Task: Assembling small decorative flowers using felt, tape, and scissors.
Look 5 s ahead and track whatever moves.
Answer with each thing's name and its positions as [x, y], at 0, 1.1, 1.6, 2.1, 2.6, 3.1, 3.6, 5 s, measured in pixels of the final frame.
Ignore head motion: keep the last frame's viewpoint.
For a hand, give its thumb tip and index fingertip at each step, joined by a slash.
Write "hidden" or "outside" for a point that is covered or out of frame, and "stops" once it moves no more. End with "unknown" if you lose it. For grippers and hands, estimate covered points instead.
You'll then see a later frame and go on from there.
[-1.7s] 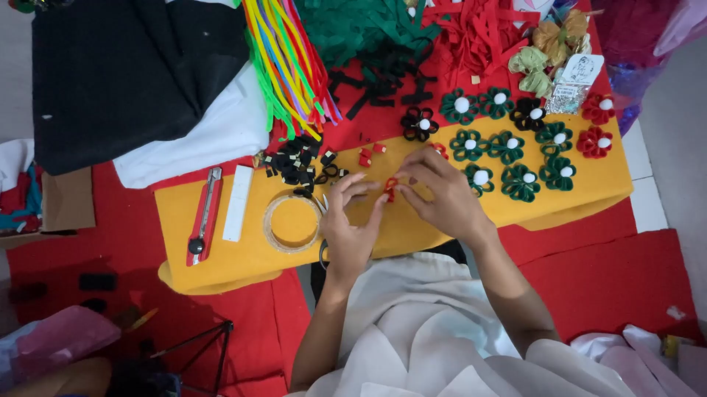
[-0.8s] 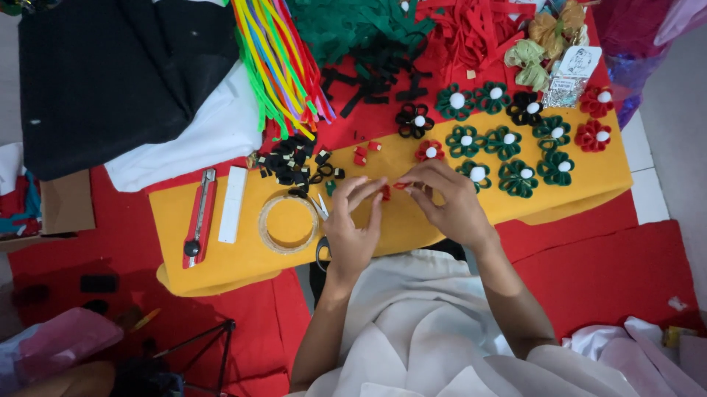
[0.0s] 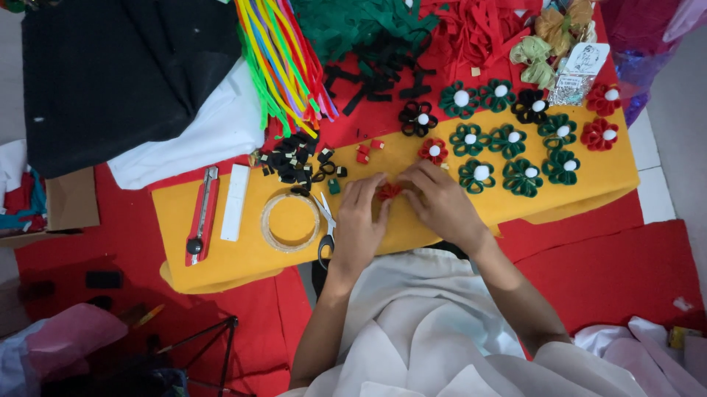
red felt petal loop: [377, 144] [377, 144] [377, 144] [377, 144] [377, 142] [383, 170] [389, 197] hidden
left hand: [388, 200]/[386, 174] [388, 199]/[384, 166] [384, 199]/[380, 165] [386, 202]/[380, 167] [364, 203]/[355, 177] [360, 205]/[352, 180] [377, 217]/[373, 188] [388, 206]/[376, 174]
right hand: [404, 189]/[401, 180] [400, 194]/[399, 181] [401, 194]/[399, 182] [404, 196]/[399, 181] [380, 152]/[381, 136] [393, 189]/[386, 186] [395, 199]/[388, 194] [400, 200]/[391, 181]

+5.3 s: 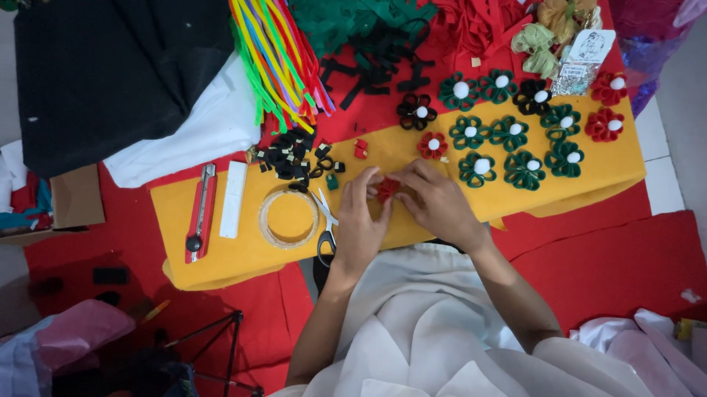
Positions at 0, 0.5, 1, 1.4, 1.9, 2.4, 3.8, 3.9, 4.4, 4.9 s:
red felt petal loop: [360, 153] [360, 153] [361, 151] [392, 175] [399, 202] [403, 201] hidden hidden hidden hidden
left hand: [390, 199]/[376, 165] [390, 199]/[375, 163] [380, 210]/[355, 170] [375, 209]/[355, 172] [382, 211]/[369, 173] [383, 208]/[389, 186] [379, 208]/[379, 168] [381, 208]/[383, 166] [383, 208]/[388, 162] [385, 209]/[381, 163]
right hand: [397, 194]/[390, 177] [401, 191]/[393, 174] [366, 160]/[371, 146] [398, 170]/[391, 170] [418, 204]/[413, 194] [403, 204]/[411, 199] [396, 204]/[404, 200] [399, 206]/[405, 200] [406, 208]/[411, 194] [410, 198]/[403, 178]

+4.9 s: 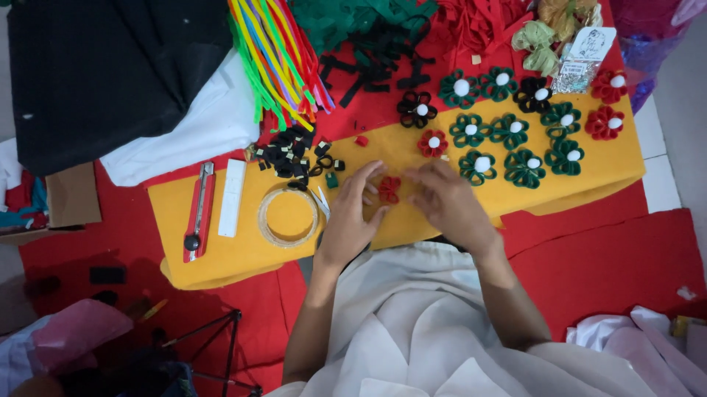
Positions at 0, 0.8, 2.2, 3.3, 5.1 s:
red felt petal loop: [361, 141] [414, 192] hidden hidden hidden
left hand: [385, 208]/[380, 161] [394, 212]/[361, 148] [391, 205]/[369, 155] [380, 206]/[375, 157] [352, 211]/[359, 217]
right hand: [410, 196]/[403, 176] [418, 191]/[417, 187] [408, 198]/[402, 185] [402, 203]/[397, 179] unknown

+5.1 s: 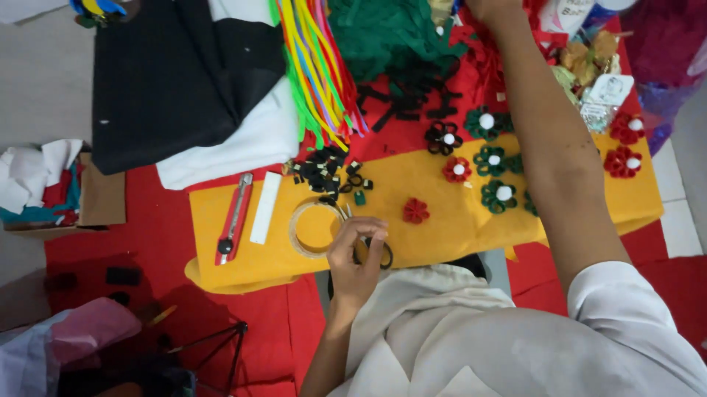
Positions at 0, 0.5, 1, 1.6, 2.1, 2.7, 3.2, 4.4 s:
white pom-pom: hidden [490, 4] [421, 208] stops
left hand: [378, 227]/[385, 234] [376, 234]/[369, 218] [396, 232]/[383, 206] [398, 232]/[386, 204] [398, 231]/[385, 203] [397, 231]/[386, 204] [397, 230]/[384, 204] [408, 230]/[406, 188]

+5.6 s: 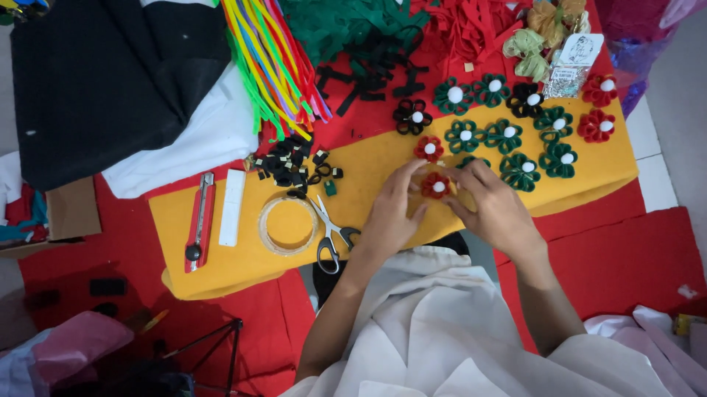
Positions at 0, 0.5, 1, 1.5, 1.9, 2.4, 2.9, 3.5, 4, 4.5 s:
small scrap of tape: [441, 162] [441, 162] [353, 202] [309, 202] [309, 194] [315, 194] [317, 187] [315, 172] [327, 137] [334, 138]
red felt strip: hidden hidden hidden hidden hidden hidden hidden outside [422, 98] [387, 162]
left hand: [425, 206]/[427, 158] [387, 214]/[372, 180] [344, 209]/[348, 200] [300, 205]/[307, 202] [299, 201]/[304, 194] [304, 198]/[312, 191] [307, 191]/[314, 183] [307, 182]/[311, 174] [354, 171]/[328, 138] [375, 164]/[332, 136]
right hand: [449, 199]/[447, 176] [444, 187]/[444, 179] [378, 211]/[371, 201] [395, 165]/[392, 152] [451, 53]/[454, 9] outside [448, 25]/[459, 18] outside [430, 108]/[430, 108] [402, 167]/[399, 155]

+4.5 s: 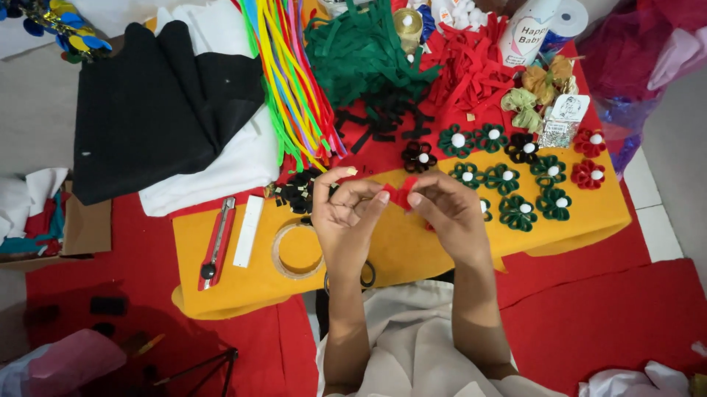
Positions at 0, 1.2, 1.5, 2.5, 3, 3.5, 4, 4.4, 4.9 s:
small scrap of tape: [351, 171] [338, 175] [328, 175] [351, 177] stops
red felt strip: [399, 194] [374, 206] [372, 201] [394, 197] [394, 195] [395, 198] [392, 197] [393, 200] [397, 201]
black-handled scissors: [353, 268] [367, 265] [371, 252] [417, 239] [408, 236] stops
left hand: [388, 195]/[351, 169] [363, 196]/[335, 174] [366, 192]/[330, 174] [391, 202]/[353, 178] [390, 201]/[356, 177] [393, 203]/[358, 179] [390, 202]/[355, 178] [392, 205]/[354, 178] [397, 207]/[357, 177]
right hand: [411, 199]/[410, 189] [368, 272]/[378, 257] [377, 284]/[392, 254] [403, 292]/[418, 253] [393, 276]/[416, 249] [397, 278]/[417, 255] [396, 271]/[420, 256] stops

